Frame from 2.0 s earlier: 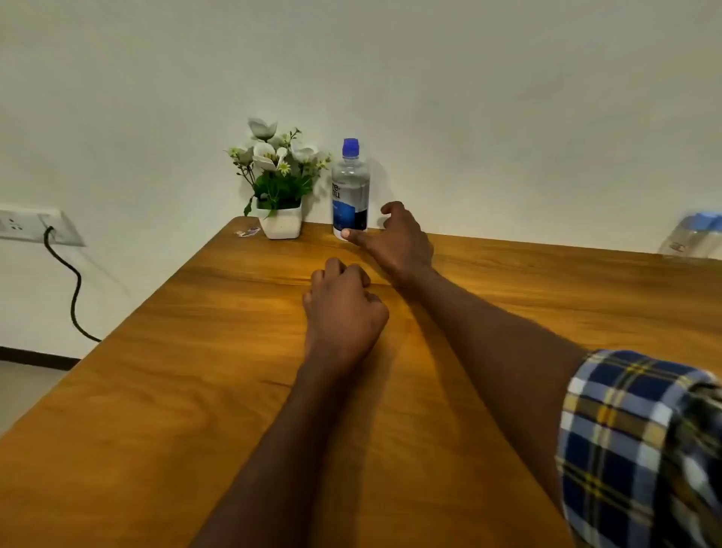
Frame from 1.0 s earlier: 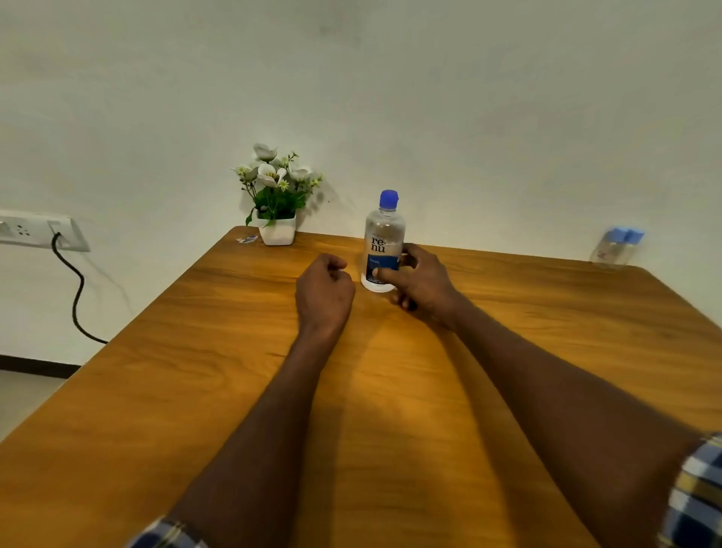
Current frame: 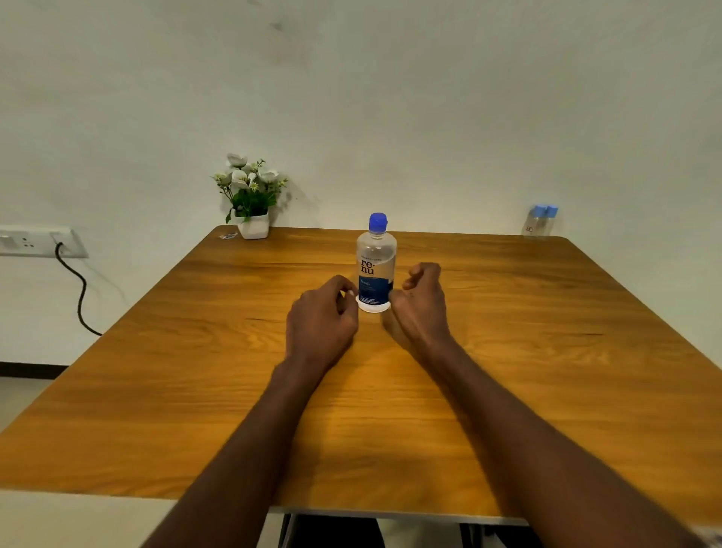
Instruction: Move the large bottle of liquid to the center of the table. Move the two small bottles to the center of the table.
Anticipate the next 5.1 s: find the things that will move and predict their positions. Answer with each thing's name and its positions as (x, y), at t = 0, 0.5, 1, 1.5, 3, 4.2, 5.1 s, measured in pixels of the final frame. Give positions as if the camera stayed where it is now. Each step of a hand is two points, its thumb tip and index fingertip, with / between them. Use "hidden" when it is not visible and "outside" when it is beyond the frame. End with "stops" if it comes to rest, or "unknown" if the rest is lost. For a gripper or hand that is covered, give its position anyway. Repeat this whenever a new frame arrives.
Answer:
small clear bottle: (532, 226) (532, 226) (532, 226) (532, 226) (527, 220) (461, 296) (458, 289)
small light blue cap: (538, 211) (538, 211) (538, 211) (538, 211) (532, 211) (460, 272) (462, 265)
left hand: (351, 293)/(356, 289) (474, 286)/(468, 283) (482, 252)/(464, 244) (481, 253)/(464, 247) (482, 252)/(464, 246) (451, 305)/(449, 284) (534, 290)/(549, 289)
right hand: (392, 296)/(410, 272) (506, 265)/(507, 266) (529, 217)/(557, 221) (522, 216)/(550, 221) (527, 213)/(537, 202) (457, 291)/(457, 255) (569, 274)/(566, 268)

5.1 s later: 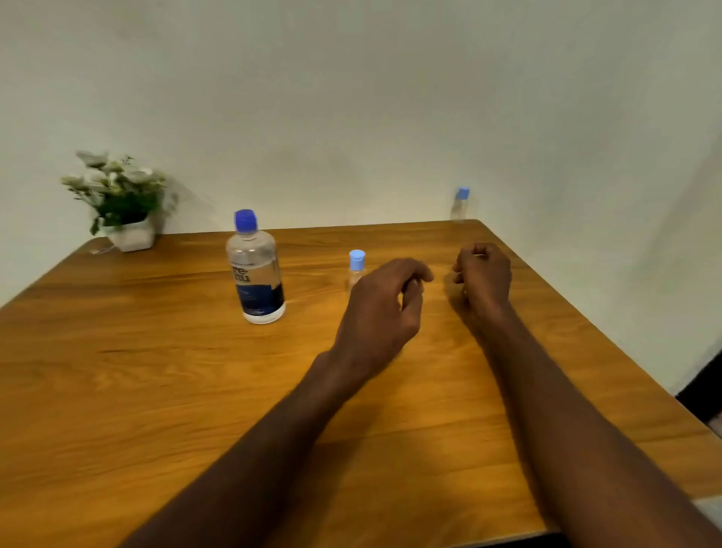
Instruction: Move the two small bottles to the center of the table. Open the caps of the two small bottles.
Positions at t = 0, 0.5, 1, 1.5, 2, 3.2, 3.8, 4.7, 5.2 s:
small clear bottle: (354, 280) (354, 280) (354, 280) (354, 280) (354, 280) (357, 280) (355, 280) (346, 271) (360, 258)
small clear bottle: (458, 210) (458, 210) (456, 206) (459, 224) (404, 251) (379, 276) (379, 280) (362, 270) (362, 270)
small light blue cap: (357, 260) (357, 260) (357, 260) (357, 260) (357, 260) (357, 258) (355, 257) (330, 242) (334, 232)
small light blue cap: (463, 193) (463, 193) (461, 191) (458, 207) (415, 230) (378, 254) stops
left hand: (416, 280)/(431, 276) (447, 256)/(437, 248) (450, 246)/(437, 238) (460, 252)/(464, 263) (332, 256)/(338, 260) (364, 278)/(356, 261) (367, 280)/(349, 256) (339, 248)/(332, 236) (332, 233)/(341, 221)
right hand: (465, 256)/(463, 250) (464, 230)/(479, 224) (449, 205)/(462, 208) (449, 229)/(458, 225) (391, 247)/(400, 246) (372, 299)/(377, 280) (368, 299)/(381, 267) (375, 246)/(377, 225) (346, 251)/(354, 233)

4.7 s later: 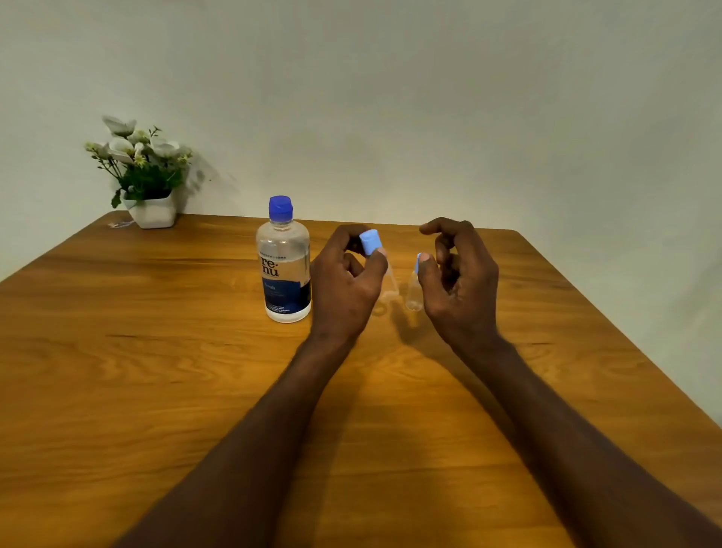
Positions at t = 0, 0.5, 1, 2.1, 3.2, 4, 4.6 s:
small clear bottle: (385, 277) (406, 265) (385, 276) (381, 285) (381, 278) stops
left hand: (380, 250)/(373, 235) (378, 232)/(388, 220) (351, 222)/(389, 229) (358, 239)/(379, 252) (361, 230)/(390, 250) (359, 228)/(383, 257) (360, 231)/(379, 251)
right hand: (423, 253)/(428, 229) (392, 255)/(401, 235) (388, 255)/(359, 262) (382, 265)/(362, 271) stops

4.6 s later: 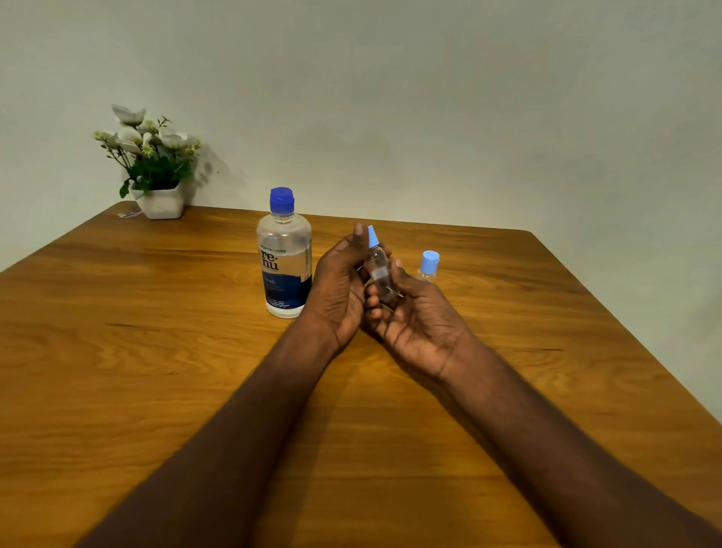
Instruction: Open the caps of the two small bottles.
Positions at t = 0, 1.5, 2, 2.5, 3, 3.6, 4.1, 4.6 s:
small clear bottle: (381, 276) (383, 275) (384, 251) (361, 292) (358, 296) (366, 301) stops
small light blue cap: (371, 236) (372, 232) (383, 201) (230, 318) (242, 322) (254, 322) stops
small light blue cap: (429, 262) (429, 262) (429, 262) (429, 262) (429, 262) (429, 262) (429, 262) (417, 240)
left hand: (363, 226)/(383, 248) (368, 228)/(385, 231) (383, 211)/(387, 196) (244, 323)/(244, 305) (254, 330)/(240, 314) (234, 305)/(232, 308) (425, 246)/(422, 223) (400, 236)/(400, 207)
right hand: (385, 262)/(367, 268) (385, 260)/(368, 269) (376, 260)/(369, 235) (367, 293)/(362, 275) (349, 318)/(361, 282) (345, 324)/(378, 258) (418, 272)/(468, 221) (431, 252)/(405, 257)

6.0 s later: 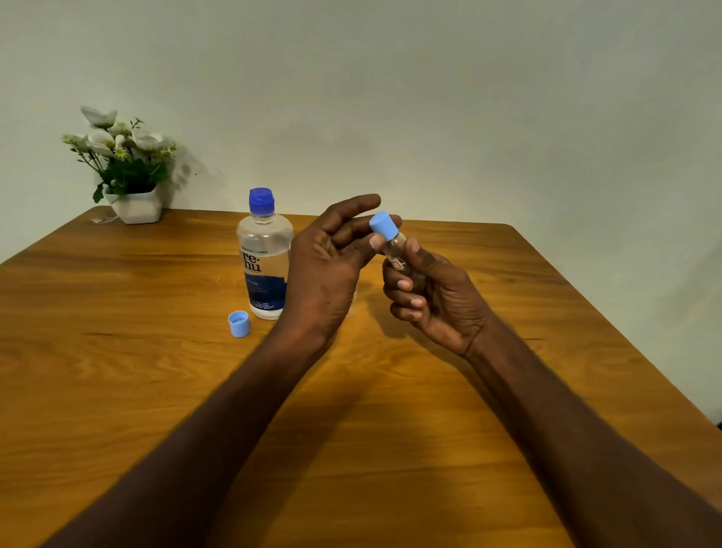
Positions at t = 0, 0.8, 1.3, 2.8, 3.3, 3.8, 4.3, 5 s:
small clear bottle: (402, 258) (394, 261) (398, 262) (399, 269) (401, 252) (381, 283) stops
small light blue cap: (384, 226) (375, 227) (376, 228) (370, 228) (360, 225) (362, 253) (168, 307) (209, 321)
left hand: (378, 239)/(372, 201) (381, 236)/(377, 219) (383, 233)/(368, 204) (386, 230)/(377, 215) (345, 206)/(371, 221) (351, 218)/(367, 257) (179, 302)/(186, 292) (213, 309)/(208, 303)
right hand: (406, 244)/(372, 243) (399, 249)/(369, 245) (399, 249)/(370, 246) (390, 269)/(370, 246) (394, 257)/(398, 229) (377, 286)/(380, 264) (436, 291)/(440, 254) (240, 256)/(295, 205)

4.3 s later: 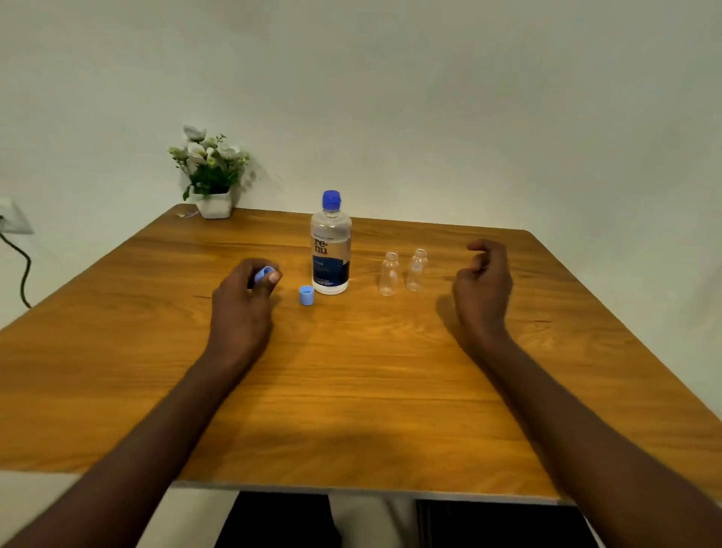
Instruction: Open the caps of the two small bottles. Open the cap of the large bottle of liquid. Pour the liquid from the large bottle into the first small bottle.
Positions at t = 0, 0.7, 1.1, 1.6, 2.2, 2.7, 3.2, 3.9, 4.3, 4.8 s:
large clear renu bottle: (331, 252) (331, 252) (330, 251) (333, 250) (332, 250) (332, 249) (338, 222) (479, 186) (471, 224) (461, 226)
small clear bottle: (388, 275) (388, 275) (388, 275) (388, 275) (388, 275) (388, 275) (389, 272) (391, 270) (395, 236) (393, 235)
small light blue cap: (265, 275) (285, 291) stops
dark blue bottle cap: (331, 200) (331, 200) (333, 201) (333, 199) (262, 261) (265, 283) stops
left hand: (273, 271)/(277, 264) (290, 281)/(283, 278) (270, 245)/(265, 231) (331, 204)/(333, 187) (249, 243)/(260, 264) (253, 255)/(263, 270) (267, 240)/(276, 234) (398, 277)/(388, 252) (404, 242)/(394, 233) (403, 244)/(386, 223)
right hand: (463, 275)/(468, 246) (316, 240)/(357, 204) (309, 255)/(345, 218) (314, 256)/(346, 220) (313, 254)/(345, 221) (311, 257)/(345, 224) (316, 225)/(351, 198) (457, 183)/(492, 169) (452, 222)/(484, 206) (441, 228)/(476, 208)

